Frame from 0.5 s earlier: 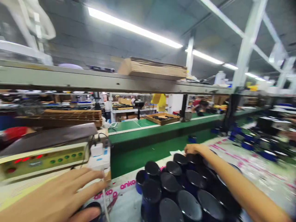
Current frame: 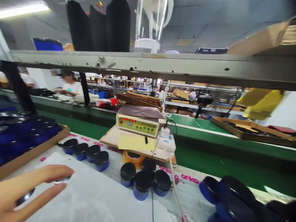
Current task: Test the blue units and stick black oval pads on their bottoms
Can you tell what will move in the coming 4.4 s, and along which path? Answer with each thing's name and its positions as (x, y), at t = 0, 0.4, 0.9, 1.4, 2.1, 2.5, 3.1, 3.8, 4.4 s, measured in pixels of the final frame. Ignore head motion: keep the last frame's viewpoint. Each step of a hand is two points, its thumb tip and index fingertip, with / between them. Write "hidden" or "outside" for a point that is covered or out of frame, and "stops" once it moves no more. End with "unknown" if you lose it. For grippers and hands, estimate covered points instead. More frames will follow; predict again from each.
blue unit with black base: (128, 174) (128, 174) (130, 169) (125, 172) (114, 167) stops
blue unit with black base: (142, 184) (142, 184) hidden hidden (140, 184) (141, 184) (142, 182) (143, 201) outside
blue unit with black base: (162, 183) (162, 183) (162, 183) (162, 183) (162, 183) (162, 183) (163, 176) (168, 171) (126, 171)

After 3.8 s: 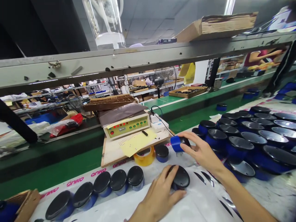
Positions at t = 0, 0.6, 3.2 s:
blue unit with black base: (179, 179) (189, 193) (184, 158)
blue unit with black base: (179, 144) (150, 172) (152, 173)
white backing sheet: (134, 207) (134, 207) outside
left hand: (184, 194)/(179, 166) (192, 214)/(189, 179) outside
right hand: (181, 144)/(176, 138) (148, 176)/(140, 170) outside

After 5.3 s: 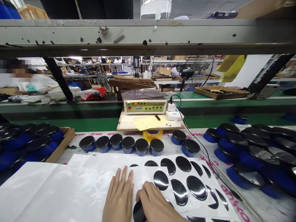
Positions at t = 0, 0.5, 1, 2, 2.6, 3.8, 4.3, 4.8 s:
blue unit with black base: (191, 147) (191, 147) (191, 147) (191, 147) (191, 147) (187, 145) (188, 149) (175, 146)
blue unit with black base: (157, 147) (157, 147) (162, 179) (158, 188) (158, 188) (160, 145) stops
white backing sheet: (69, 194) (81, 187) (111, 168) stops
black oval pad: (140, 212) (164, 200) (193, 186) (159, 182) (160, 183) (160, 143) stops
left hand: (129, 187)/(133, 171) (140, 174)/(141, 160) (163, 187)/(165, 161) (161, 202)/(161, 170) (162, 202)/(162, 170) (155, 203)/(163, 179) (160, 195)/(168, 176) (160, 194)/(166, 174)

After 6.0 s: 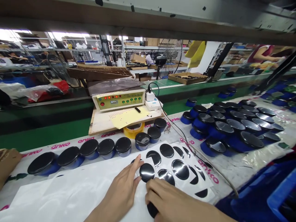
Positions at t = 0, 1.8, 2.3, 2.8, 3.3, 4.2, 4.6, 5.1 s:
blue unit with black base: (160, 125) (160, 125) (160, 125) (160, 125) (160, 125) (148, 177) (145, 178) (133, 170)
black oval pad: (153, 208) (154, 132) stops
right hand: (157, 216)/(149, 205) (159, 126)/(163, 134) (159, 127)/(163, 133) (159, 129)/(163, 134) (156, 137)/(149, 130) (150, 197)/(141, 163) (149, 196)/(142, 163) (150, 183)/(141, 168)

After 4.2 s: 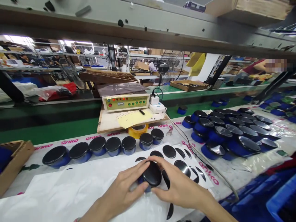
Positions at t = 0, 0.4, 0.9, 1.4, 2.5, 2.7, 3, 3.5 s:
blue unit with black base: (151, 175) (148, 175) (136, 168) (133, 165) (145, 177) stops
black oval pad: hidden hidden (150, 172) (156, 177) (145, 174) stops
left hand: (144, 183)/(149, 163) (137, 182)/(146, 168) (138, 175)/(134, 148) (138, 171)/(130, 147) (147, 188)/(144, 158) (147, 189)/(144, 158) (147, 187)/(144, 158) (147, 185)/(144, 158)
right hand: (155, 191)/(146, 160) (153, 190)/(147, 159) (154, 180)/(145, 165) (162, 173)/(160, 180) (151, 162)/(154, 172) (150, 162)/(154, 171) (151, 163)/(154, 170) (151, 164)/(157, 153)

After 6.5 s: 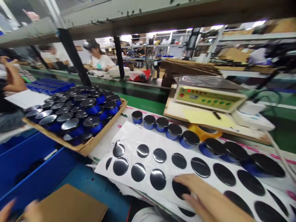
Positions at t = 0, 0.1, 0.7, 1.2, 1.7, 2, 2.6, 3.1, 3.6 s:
black oval pad: (181, 187) (181, 187) (194, 184) (202, 135) (193, 141) stops
right hand: (178, 194)/(169, 184) (168, 191)/(157, 182) (207, 183)/(207, 195) (216, 130)/(215, 138) (206, 133)/(204, 140) stops

